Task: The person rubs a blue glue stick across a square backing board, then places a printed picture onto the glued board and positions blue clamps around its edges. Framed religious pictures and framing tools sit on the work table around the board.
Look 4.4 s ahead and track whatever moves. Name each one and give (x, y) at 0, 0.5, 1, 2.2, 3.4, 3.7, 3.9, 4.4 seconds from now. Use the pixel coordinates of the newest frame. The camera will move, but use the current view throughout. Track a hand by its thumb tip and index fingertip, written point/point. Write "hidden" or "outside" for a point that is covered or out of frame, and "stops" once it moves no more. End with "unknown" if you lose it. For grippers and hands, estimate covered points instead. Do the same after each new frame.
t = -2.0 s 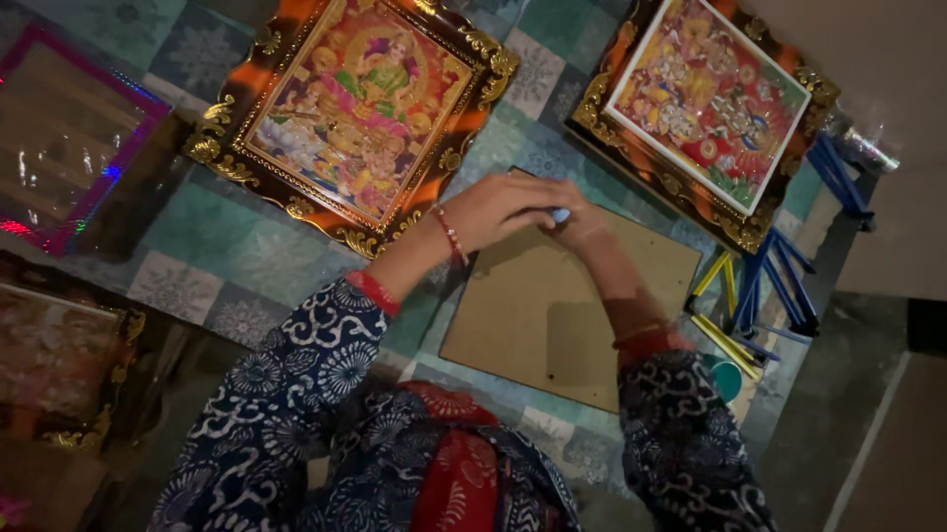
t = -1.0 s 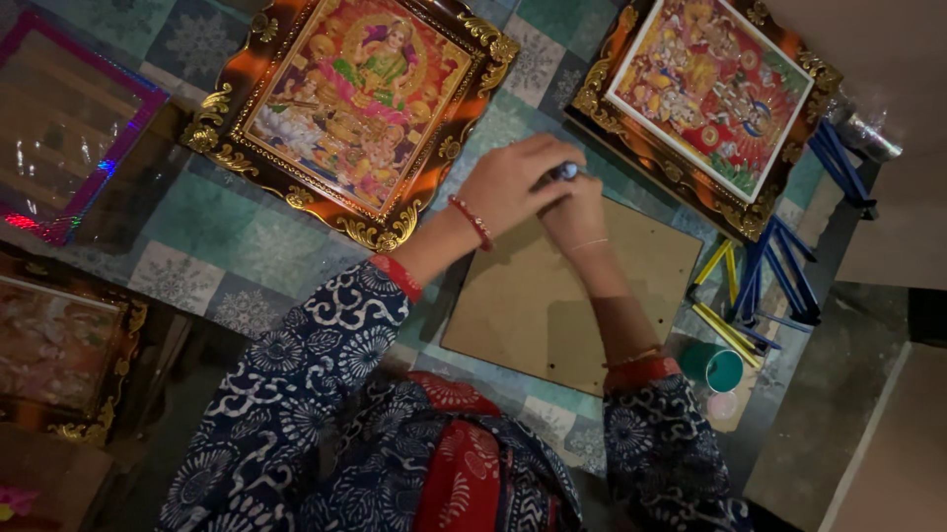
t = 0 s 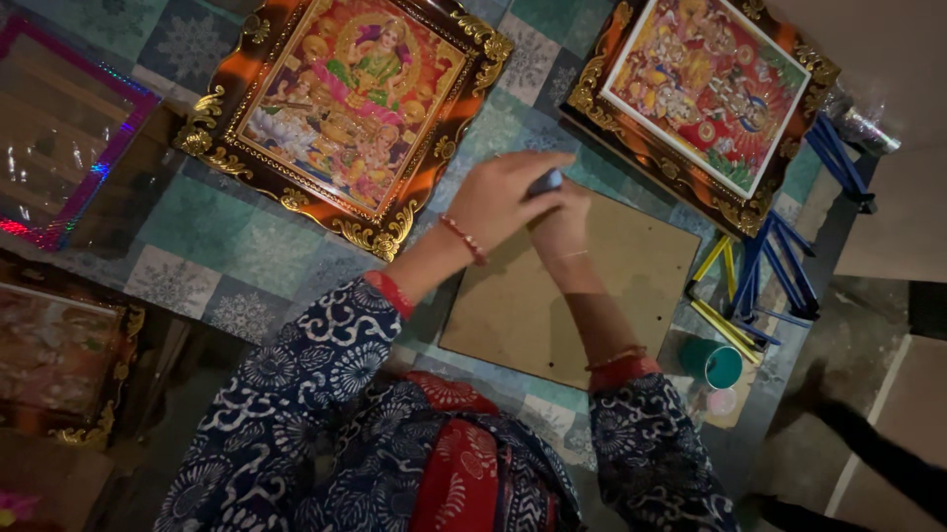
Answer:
light blue handled tool: (547, 182) (553, 174) (561, 176) (560, 164) (548, 166) (538, 172) (542, 176) hidden
left hand: (557, 198)/(565, 160) (559, 185)/(558, 139) (558, 189)/(566, 164) (534, 187)/(553, 166) (537, 189)/(545, 173) (533, 189)/(547, 159) (535, 191)/(552, 159) (531, 181)/(539, 169)
right hand: (526, 191)/(532, 183) (573, 173)/(577, 140) (559, 179)/(568, 162) (550, 177)/(567, 160) (532, 157)/(547, 155) (546, 188)/(541, 162) (549, 192)/(557, 174) (542, 189)/(549, 171)

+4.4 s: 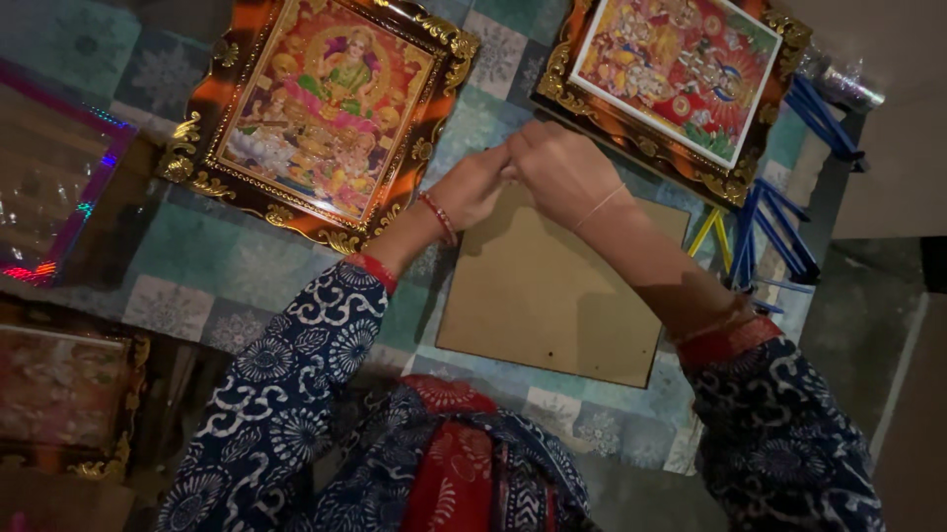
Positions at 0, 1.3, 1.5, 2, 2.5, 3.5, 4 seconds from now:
light blue handled tool: hidden (529, 156) (539, 162) (608, 143) (606, 171) (605, 173) (587, 170)
left hand: (511, 173)/(518, 161) (521, 176)/(532, 155) (520, 185)/(531, 167) (584, 170)/(597, 132) (522, 225)/(530, 186) (524, 223)/(530, 185) (555, 197)/(564, 166)
right hand: (522, 180)/(527, 161) (520, 163)/(528, 157) (522, 159)/(530, 157) (588, 149)/(606, 135) (599, 168)/(603, 162) (593, 167)/(599, 159) (568, 158)/(582, 159)

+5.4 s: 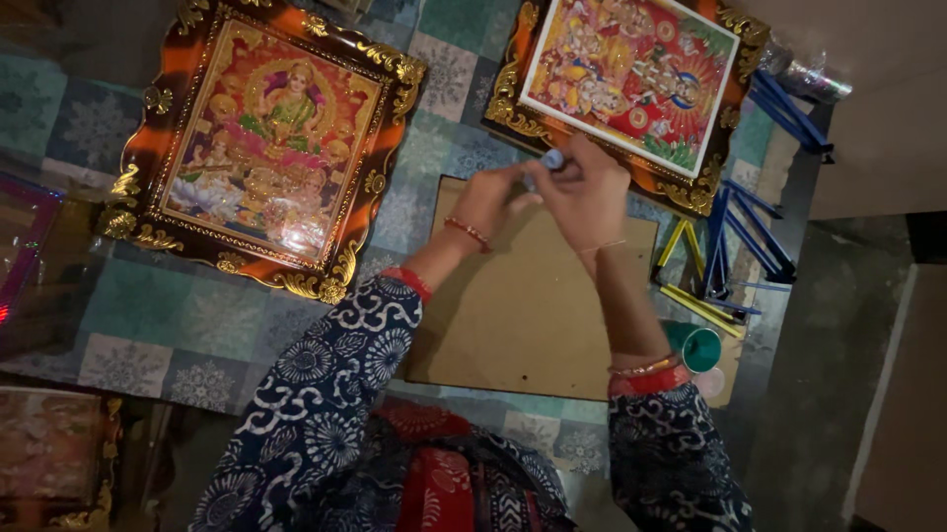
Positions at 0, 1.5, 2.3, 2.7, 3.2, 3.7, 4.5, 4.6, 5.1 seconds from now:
light blue handled tool: (545, 164) (519, 163) (535, 158) (549, 172) (536, 166) (537, 182) (537, 169) (528, 165) (533, 162)
left hand: (531, 196)/(528, 176) (513, 189)/(518, 170) (513, 183)/(527, 174) (506, 190)/(527, 175) (505, 191)/(520, 181) (506, 194)/(507, 184) (551, 176)/(549, 154) (541, 170)/(541, 155) (539, 176)/(537, 162)
right hand: (531, 167)/(552, 157) (514, 184)/(524, 156) (517, 166)/(541, 158) (529, 165)/(555, 177) (517, 179)/(534, 162) (513, 192)/(526, 187) (527, 196)/(528, 188) (523, 193)/(523, 186) (520, 200)/(522, 192)

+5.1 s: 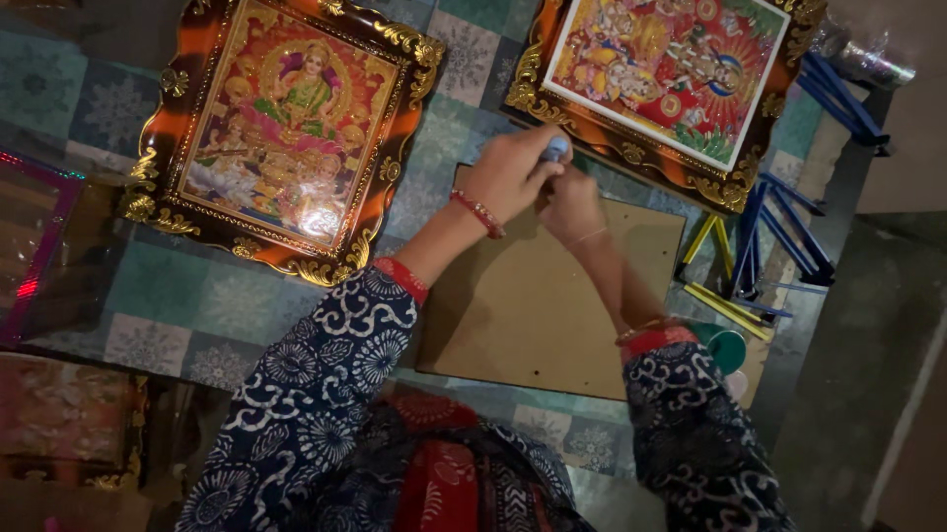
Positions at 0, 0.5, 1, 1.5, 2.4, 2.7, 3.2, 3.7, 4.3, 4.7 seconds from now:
light blue handled tool: (555, 151) (567, 171) (701, 219) (697, 217) (666, 207) (663, 200) (656, 174) (664, 170) (666, 169) (666, 162)
left hand: (560, 167)/(559, 152) (561, 191)/(569, 170) (602, 217)/(610, 193) (599, 252)/(603, 211) (599, 242)/(600, 206) (595, 243)/(598, 209) (629, 218)/(624, 180) (664, 185)/(673, 170) (679, 193)/(681, 169) (664, 180)/(678, 160)
right hand: (540, 189)/(543, 180) (530, 183)/(543, 184) (647, 214)/(652, 215) (648, 217)/(651, 216) (630, 213)/(634, 213) (627, 210)/(631, 208) (623, 202)/(624, 194) (632, 202)/(629, 194) (651, 174)/(630, 171) (637, 177)/(630, 163)

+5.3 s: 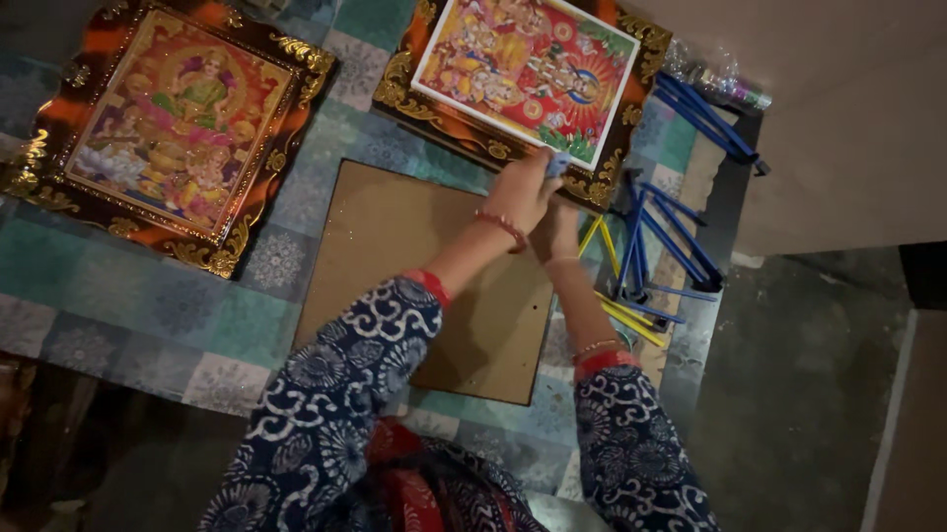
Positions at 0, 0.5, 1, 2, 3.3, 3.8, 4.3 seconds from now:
light blue handled tool: (556, 167) (546, 154) (564, 173) (604, 207) stops
left hand: (560, 182)/(553, 163) (538, 174)/(540, 147) (550, 192)/(562, 171) (603, 227)/(607, 184) (599, 230)/(602, 194) stops
right hand: (527, 196)/(532, 179) (509, 226)/(526, 201) (525, 202)/(527, 190) (570, 243)/(577, 234) stops

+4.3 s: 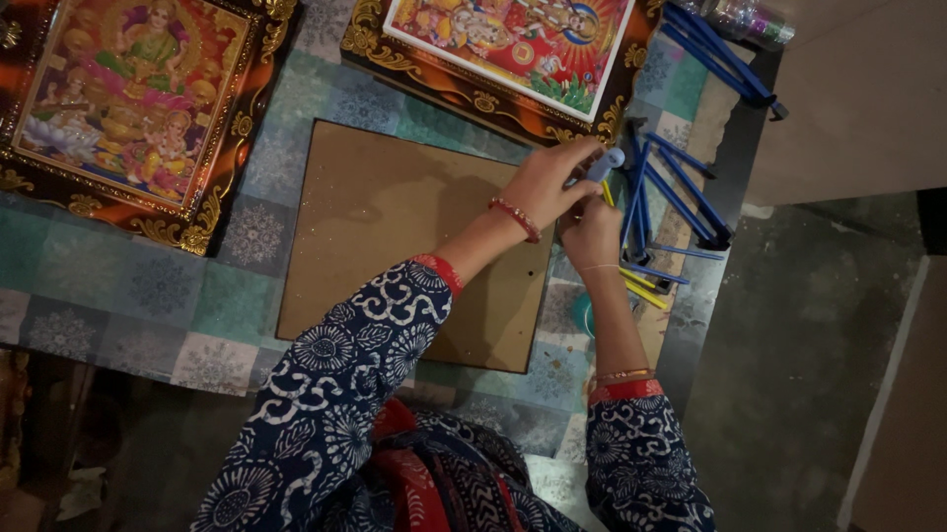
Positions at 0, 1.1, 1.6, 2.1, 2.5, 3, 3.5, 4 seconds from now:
light blue handled tool: (601, 167) (612, 165) (608, 160) (596, 160) (605, 159) (597, 158) (583, 154) (579, 155)
left hand: (598, 188)/(599, 149) (608, 187)/(614, 166) (610, 181)/(609, 158) (602, 174)/(598, 150) (607, 184)/(605, 151) (588, 175)/(600, 160) (590, 167)/(595, 147) (584, 172)/(582, 147)
right hand: (567, 204)/(573, 200) (565, 206)/(576, 193) (571, 202)/(584, 191) (556, 201)/(577, 189) (564, 198)/(573, 187) (567, 203)/(570, 197) (552, 201)/(566, 194) (553, 190)/(560, 189)

